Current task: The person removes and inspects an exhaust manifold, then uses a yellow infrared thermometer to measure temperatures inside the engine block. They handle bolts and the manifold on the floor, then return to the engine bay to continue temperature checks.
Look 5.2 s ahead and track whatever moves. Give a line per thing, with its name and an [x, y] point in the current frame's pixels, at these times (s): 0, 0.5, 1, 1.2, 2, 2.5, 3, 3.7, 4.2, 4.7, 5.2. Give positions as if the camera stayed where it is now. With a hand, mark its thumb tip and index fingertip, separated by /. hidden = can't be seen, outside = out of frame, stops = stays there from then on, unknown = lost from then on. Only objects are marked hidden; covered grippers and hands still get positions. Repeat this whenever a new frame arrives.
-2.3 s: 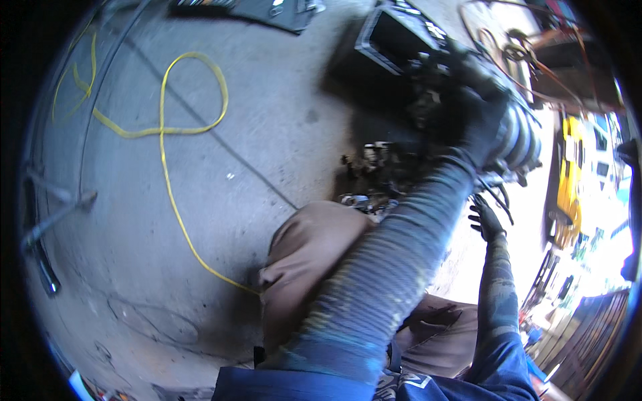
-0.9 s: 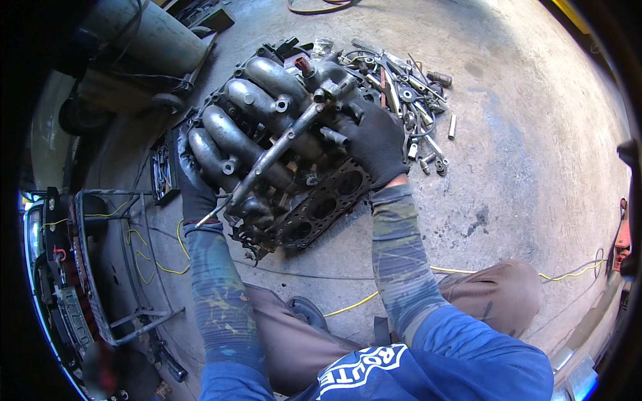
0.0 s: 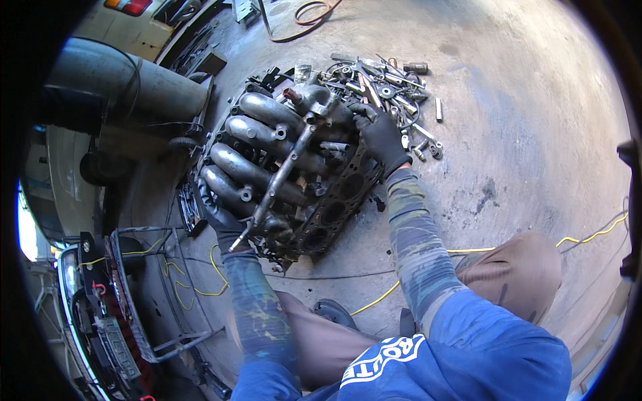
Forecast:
cylinder head with silver manifold: [291, 170] [300, 157] [322, 147] [318, 144] [331, 127] [333, 125] [332, 122] [340, 116] [335, 120] stops
left hand: [199, 187]/[206, 172] [220, 147]/[222, 130] [264, 98]/[258, 84] [274, 44]/[276, 57] [300, 31]/[290, 39] [303, 13]/[296, 31] [307, 11]/[301, 33] [296, 13]/[290, 32] [284, 15]/[285, 35] [294, 13]/[294, 28] [280, 15]/[284, 30]
right hand: [355, 117]/[351, 107] [371, 101]/[362, 96] [380, 103]/[372, 100] [378, 103]/[371, 104] [390, 104]/[382, 89] [383, 109]/[373, 99] [378, 115]/[372, 100] [385, 101]/[388, 90] [385, 90]/[385, 85] [384, 96]/[385, 93] [384, 96]/[385, 95]

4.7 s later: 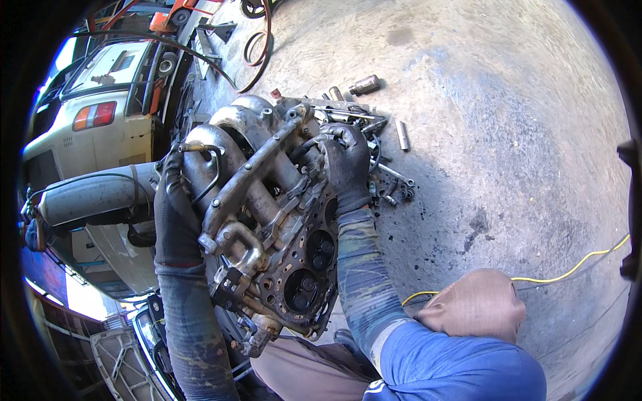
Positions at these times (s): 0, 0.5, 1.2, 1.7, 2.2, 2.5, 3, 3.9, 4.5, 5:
cylinder head with silver manifold: [261, 211] [264, 207] [259, 209] [257, 218] [253, 240] [257, 248] [260, 244] [266, 245] stops
left hand: [173, 151]/[192, 142] [168, 152]/[188, 145] [174, 149]/[195, 144] [171, 174]/[186, 163] [196, 241]/[193, 224] [206, 248]/[211, 233] [212, 253]/[222, 232] [208, 246]/[218, 226] stops
right hand: [323, 140]/[325, 133] [322, 141]/[325, 136] [325, 121]/[330, 113] [345, 112]/[341, 117] [323, 136]/[321, 143] [321, 152]/[328, 156] [331, 163]/[332, 170] [341, 141]/[332, 140] [348, 141]/[339, 139] [348, 142]/[337, 140]

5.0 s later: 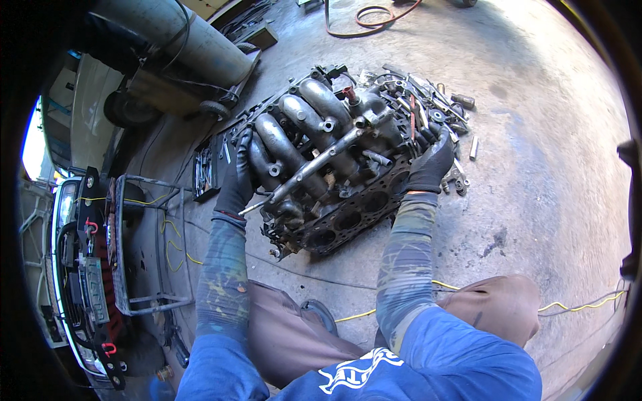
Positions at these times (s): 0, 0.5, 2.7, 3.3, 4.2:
cylinder head with silver manifold: [324, 164] [326, 164] [340, 162] [321, 155] hidden
left hand: [242, 135]/[256, 130] [243, 133]/[257, 128] [272, 132]/[293, 156] outside outside
right hand: [444, 127]/[432, 123] [444, 127]/[432, 122] [549, 75]/[537, 44] [562, 196]/[565, 207] [209, 153]/[225, 156]

